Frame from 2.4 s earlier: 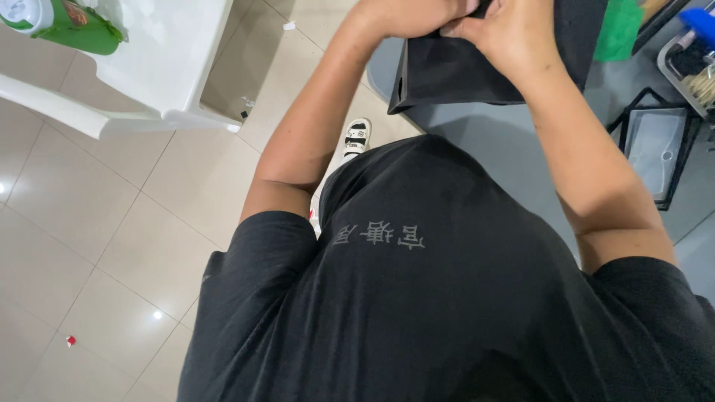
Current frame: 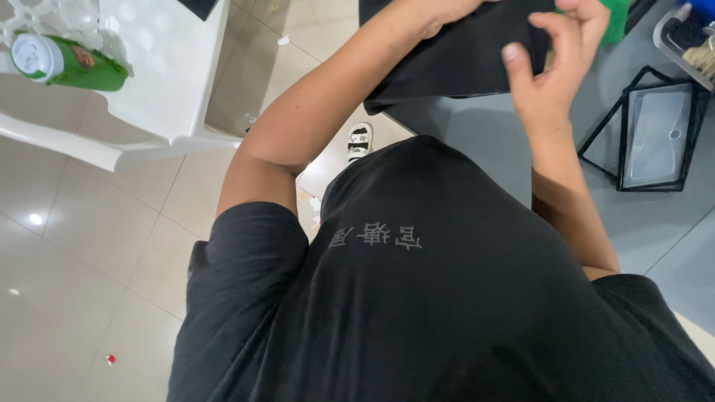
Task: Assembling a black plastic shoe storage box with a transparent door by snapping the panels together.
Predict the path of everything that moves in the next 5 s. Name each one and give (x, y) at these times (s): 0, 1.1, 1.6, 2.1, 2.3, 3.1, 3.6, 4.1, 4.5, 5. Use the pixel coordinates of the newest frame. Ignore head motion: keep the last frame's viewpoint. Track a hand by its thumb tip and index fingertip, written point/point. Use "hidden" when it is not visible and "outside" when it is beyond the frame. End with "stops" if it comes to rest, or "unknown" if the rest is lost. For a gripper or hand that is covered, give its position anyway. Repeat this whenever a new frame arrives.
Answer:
black plastic box body: (464, 54) (458, 57) (461, 49) (455, 47) (457, 44) (451, 49) (442, 54) (440, 45) (442, 40) (448, 35)
left hand: outside/(489, 5) (500, 17)/(494, 18) unknown
right hand: (517, 41)/(540, 21) (511, 61)/(524, 30) (513, 42)/(527, 26) (516, 42)/(537, 29) (524, 41)/(549, 21) (519, 39)/(542, 18) (519, 42)/(536, 22) (525, 37)/(536, 23) (533, 29)/(545, 30) (527, 34)/(549, 44)

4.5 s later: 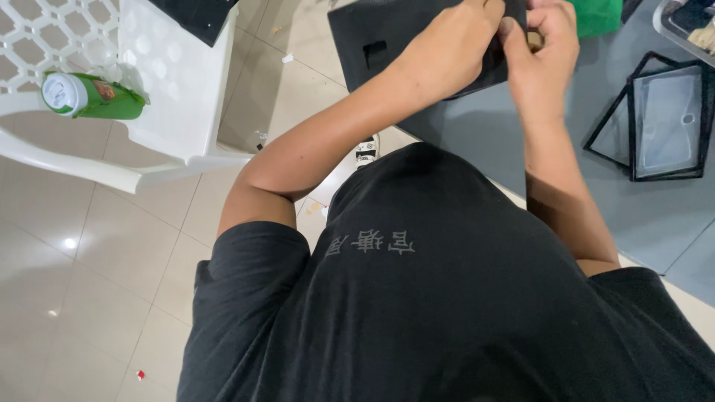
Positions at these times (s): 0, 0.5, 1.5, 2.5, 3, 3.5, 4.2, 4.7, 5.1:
black plastic box body: (427, 47) (431, 42) (468, 48) (451, 53) (441, 45) (433, 39) (446, 54) (456, 57) (446, 50)
left hand: (476, 40)/(491, 17) (468, 40)/outside (414, 71)/(421, 8) (400, 32)/(386, 32) (396, 35)/(387, 32) (370, 44)/(387, 39) (378, 63)/(394, 41) (395, 66)/(388, 57) (391, 78)/(378, 47)
right hand: (515, 28)/(527, 28) (511, 34)/(533, 41) (553, 8)/(571, 8) (425, 87)/(424, 57) (410, 72)/(408, 59) (414, 63)/(407, 48) (433, 70)/(415, 50) (437, 74)/(419, 55) (427, 69)/(409, 47)

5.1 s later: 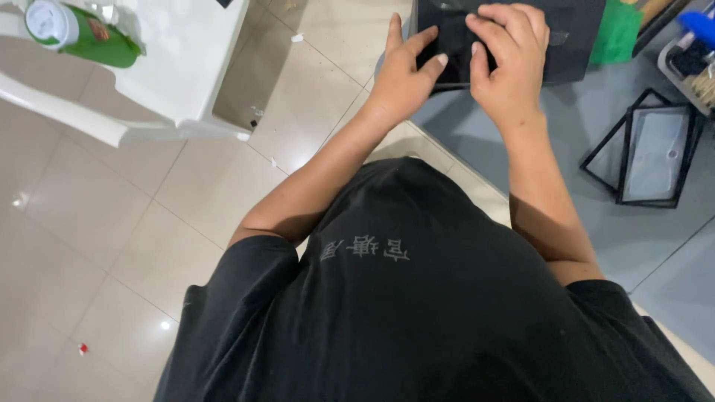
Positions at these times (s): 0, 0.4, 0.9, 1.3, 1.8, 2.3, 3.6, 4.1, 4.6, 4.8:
left hand: (439, 59)/(430, 27) (439, 44)/(448, 41) (452, 35)/(462, 28) (457, 22)/(453, 9) (459, 15)/(454, 14) (462, 17)/(457, 13) (454, 14)/(449, 22) (448, 7)/(443, 18) (446, 21)/outside (445, 11)/outside
right hand: (482, 55)/(472, 28) (480, 45)/(472, 17) (478, 42)/(462, 25) (469, 36)/(466, 23) (483, 25)/(479, 20) (488, 25)/(484, 19) (482, 35)/(478, 29) (469, 34)/(474, 24) (613, 14)/(621, 30) (611, 21)/(619, 41)

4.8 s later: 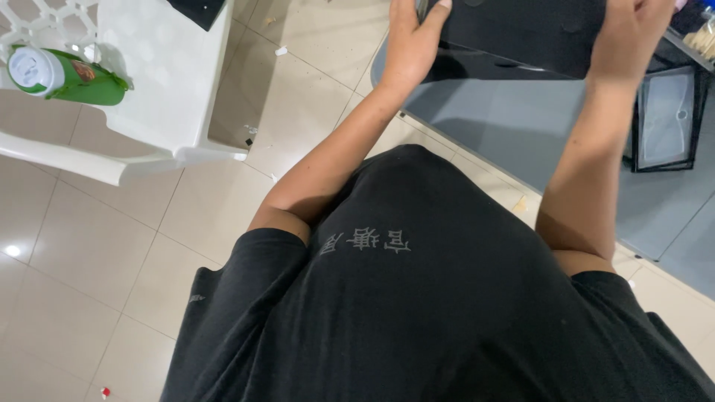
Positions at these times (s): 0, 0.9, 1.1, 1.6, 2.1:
black plastic box body: (514, 33) (514, 52) (509, 49) (526, 43) (507, 46)
left hand: (444, 2)/outside outside/(408, 14) (431, 4)/outside (413, 15)/outside (454, 0)/outside
right hand: outside/(627, 8) (661, 12)/outside (654, 19)/(624, 8) (648, 35)/outside (571, 40)/outside

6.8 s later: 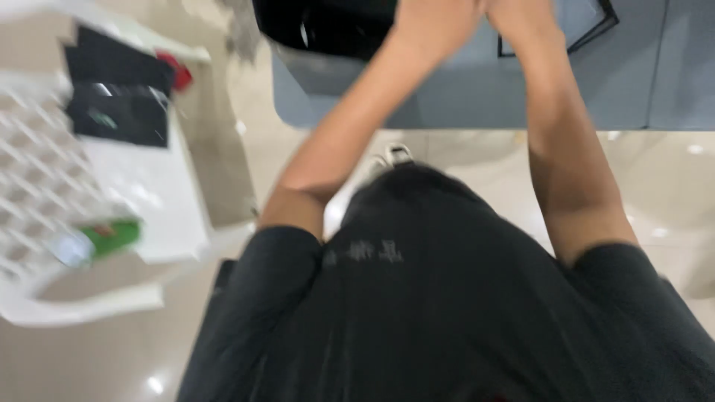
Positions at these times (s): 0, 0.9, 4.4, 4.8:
black-framed transparent door: (553, 20) outside (371, 18) (367, 21)
right hand: (489, 11)/outside (552, 44)/(575, 9) outside outside

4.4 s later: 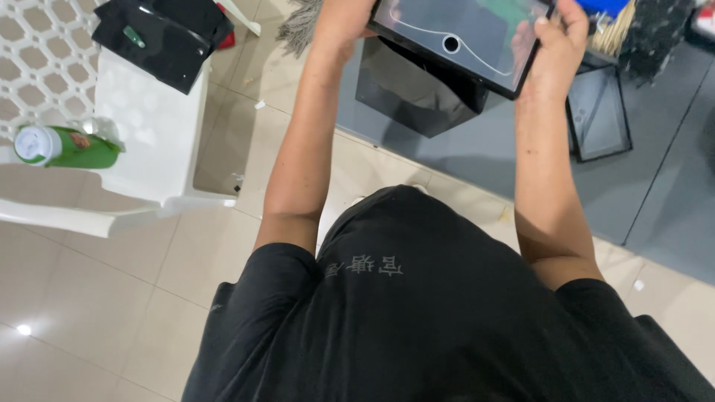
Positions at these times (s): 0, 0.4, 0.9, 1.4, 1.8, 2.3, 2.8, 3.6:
black-framed transparent door: (460, 33) (450, 38) (444, 41) (450, 57) (454, 62) (450, 62) (454, 68) (450, 72)
left hand: outside outside outside outside (396, 13)/(404, 3) (406, 10)/outside (408, 15)/outside (406, 15)/outside
right hand: (545, 20)/outside (533, 23)/(546, 1) (526, 30)/(543, 4) (530, 61)/(542, 40) (538, 58)/(548, 37) (529, 58)/(531, 36) (554, 69)/(550, 51) (531, 87)/(523, 64)

